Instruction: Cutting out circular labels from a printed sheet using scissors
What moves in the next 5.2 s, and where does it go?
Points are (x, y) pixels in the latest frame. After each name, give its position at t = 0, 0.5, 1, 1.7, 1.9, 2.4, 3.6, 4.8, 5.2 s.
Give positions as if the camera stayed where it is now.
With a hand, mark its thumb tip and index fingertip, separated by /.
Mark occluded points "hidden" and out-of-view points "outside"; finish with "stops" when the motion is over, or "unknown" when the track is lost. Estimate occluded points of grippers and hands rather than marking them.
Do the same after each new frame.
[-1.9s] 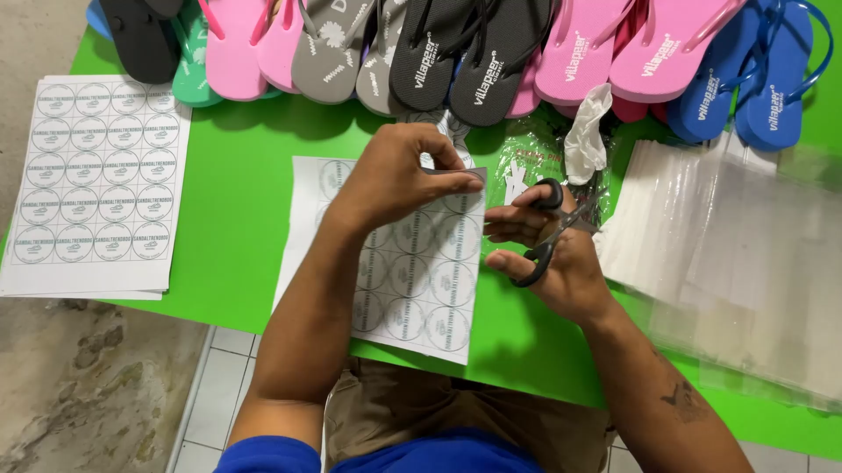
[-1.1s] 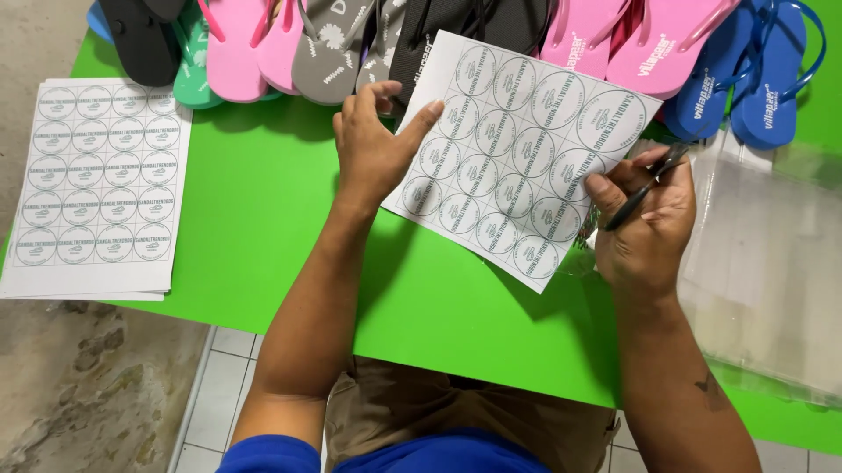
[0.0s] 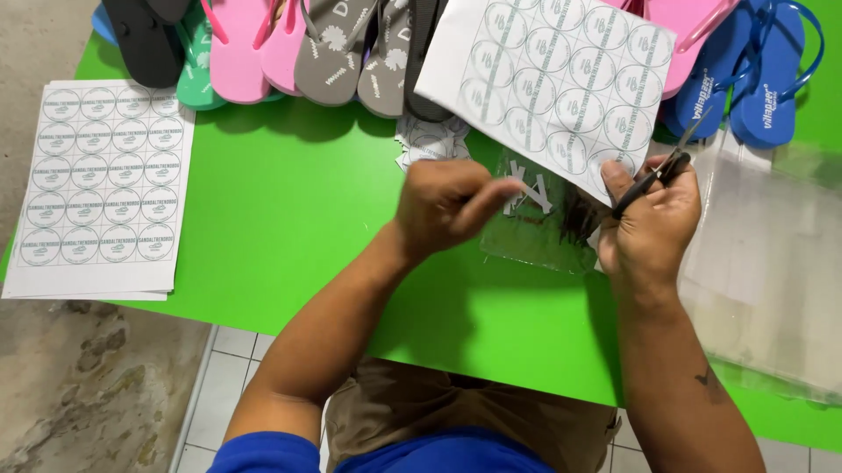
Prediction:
printed sheet of circular labels: (553, 79) (509, 78) (435, 65) (466, 79) (466, 79) (468, 79) (460, 79) stops
black-handled scissors: (667, 164) (651, 176) (538, 221) (541, 225) (540, 225) stops
left hand: (512, 193)/(477, 221) (526, 163)/(541, 202) (493, 147)/(497, 144) (519, 166)/(518, 151) stops
right hand: (609, 164)/(650, 165) (599, 168)/(622, 164) (509, 223)/(503, 239) (521, 229)/(513, 264) (522, 228)/(514, 266) (520, 226)/(518, 268) (514, 228)/(518, 272) (507, 228)/(529, 275) (507, 231)/(518, 272)

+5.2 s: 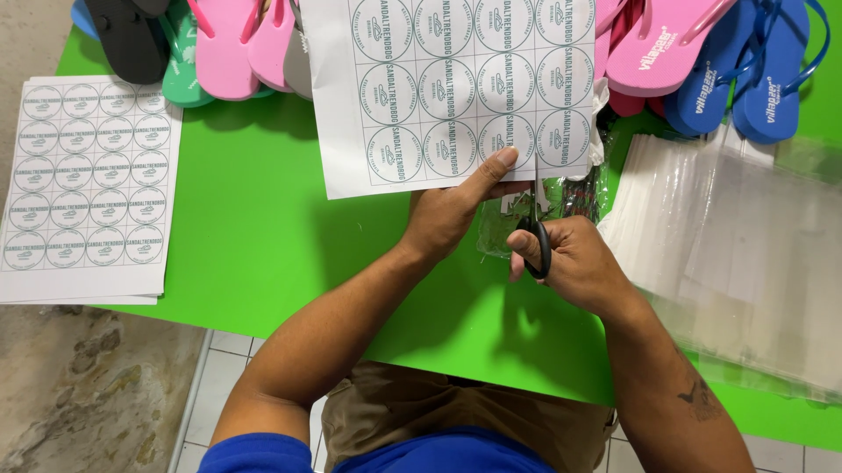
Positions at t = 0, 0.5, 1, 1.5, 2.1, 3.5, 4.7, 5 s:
printed sheet of circular labels: (450, 74) (457, 80) (455, 79) (453, 78) (464, 75) (462, 77) (473, 81) (472, 80)
left hand: (515, 165)/(513, 151) (517, 156)/(513, 141) (519, 155)/(515, 140) (514, 156)/(504, 142) (518, 163)/(508, 144) (518, 158)/(515, 141) (529, 185)/(516, 155) (525, 181)/(516, 160)
right hand: (505, 232)/(517, 274) (513, 229)/(516, 269) (514, 228)/(516, 269) (510, 229)/(518, 269) (514, 230)/(517, 271) (516, 230)/(522, 272) (529, 222)/(523, 269) (526, 223)/(524, 270)

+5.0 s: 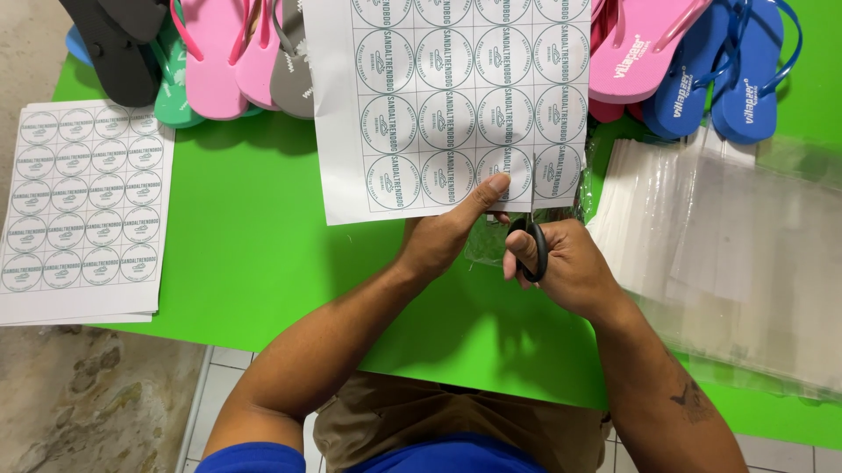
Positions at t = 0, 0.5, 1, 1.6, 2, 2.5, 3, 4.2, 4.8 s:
printed sheet of circular labels: (449, 95) (449, 94) (461, 94) (461, 96) (460, 94) (471, 89) (462, 89) (481, 97) (477, 98)
black-handled scissors: (531, 229) (533, 228) (538, 226) (540, 224) (538, 223) (540, 225) (539, 225) (554, 221) (551, 219)
left hand: (504, 190)/(496, 170) (507, 184)/(500, 168) (506, 192)/(504, 182) (506, 190)/(508, 186) (506, 188)/(508, 185) (508, 175)/(492, 153) (506, 183)/(483, 145) (513, 192)/(506, 165) (507, 189)/(506, 175)
right hand: (507, 230)/(508, 276) (505, 232)/(508, 276) (510, 229)/(509, 272) (511, 227)/(510, 273) (512, 224)/(510, 272) (511, 226)/(512, 271) (508, 227)/(511, 269) (524, 218)/(514, 261) (524, 219)/(517, 264)

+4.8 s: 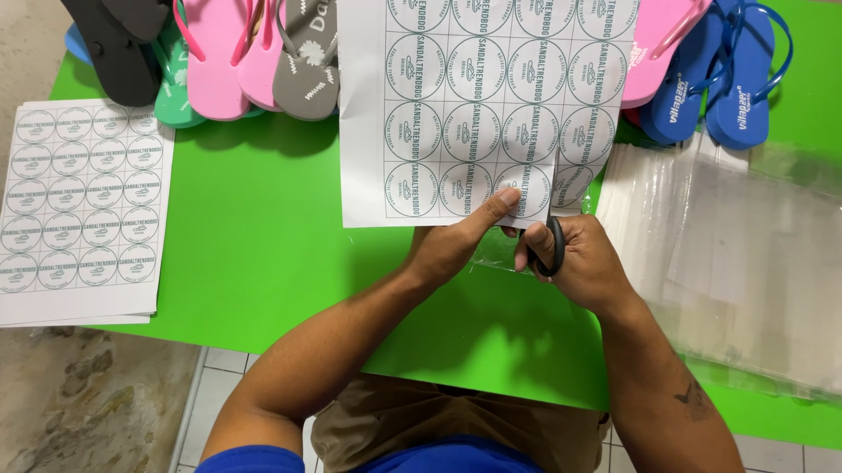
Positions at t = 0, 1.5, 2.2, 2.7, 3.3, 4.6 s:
left hand: (507, 192)/(507, 178) (523, 202)/(518, 209) (523, 203)/(514, 215) stops
right hand: (524, 222)/(516, 267) (534, 217)/(535, 268) stops

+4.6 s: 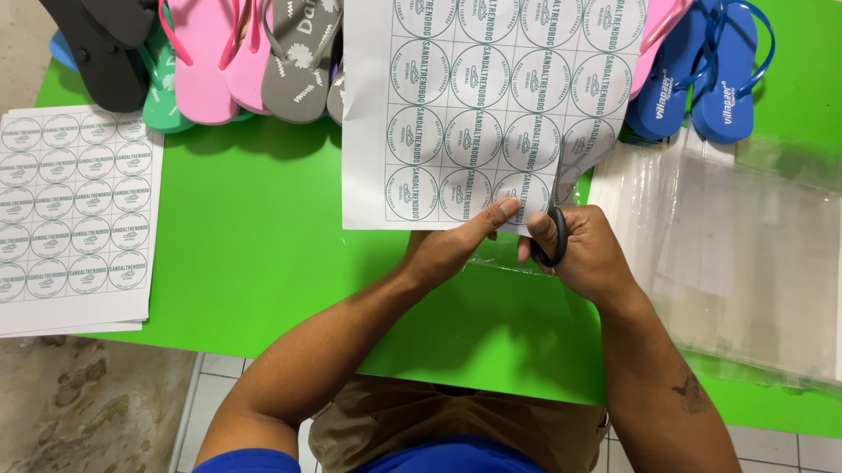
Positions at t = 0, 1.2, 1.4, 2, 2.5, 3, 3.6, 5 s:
printed sheet of circular labels: (484, 105) (495, 106) (496, 106) (495, 106) (495, 106) (495, 105) (511, 108) (510, 109)
black-handled scissors: (554, 210) (562, 204) (562, 204) (562, 209) (562, 209) (560, 209) (570, 204) (570, 202)
left hand: (519, 201)/(508, 214) (528, 206)/(524, 215) (525, 205)/(518, 214) (529, 204)/(521, 218) (524, 204)/(523, 210) (531, 203)/(522, 215) (538, 207)/(526, 215) (535, 206)/(525, 206)
right hand: (526, 212)/(527, 261) (538, 209)/(533, 256) (538, 211)/(536, 259) (534, 208)/(541, 260) (533, 208)/(543, 261) (533, 210)/(542, 259) (544, 204)/(555, 257) (543, 200)/(550, 259)

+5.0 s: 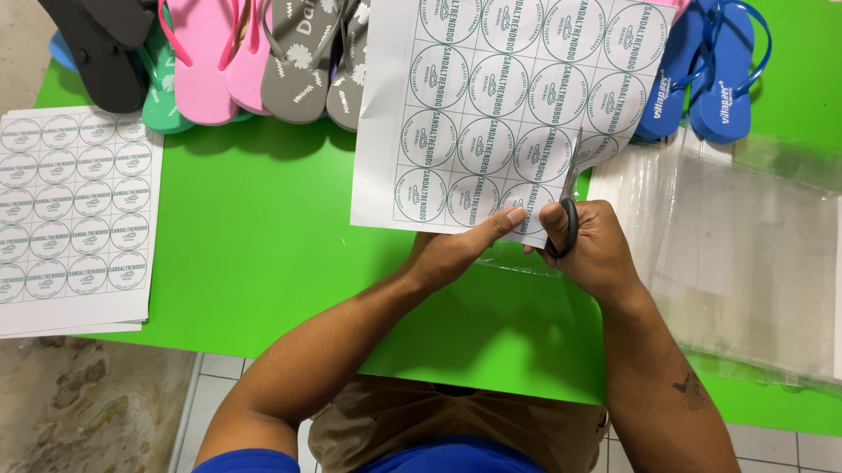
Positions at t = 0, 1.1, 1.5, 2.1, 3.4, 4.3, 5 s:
printed sheet of circular labels: (507, 108) (547, 101) (514, 128) (440, 175) (427, 192) stops
black-handled scissors: (567, 201) (552, 228) (516, 253) (496, 262) (503, 245) (495, 247) (493, 247)
left hand: (532, 204)/(523, 204) (494, 352)/(502, 323) (417, 376)/(487, 298) (433, 95)/(410, 102) (449, 168)/(431, 164) (442, 171)/(425, 164) (442, 173)/(416, 166)
right hand: (540, 198)/(548, 258) (511, 231)/(564, 249) (520, 245)/(548, 265) (473, 289)/(522, 287) (479, 266)/(527, 281) (472, 268)/(517, 288) (472, 270)/(523, 285)

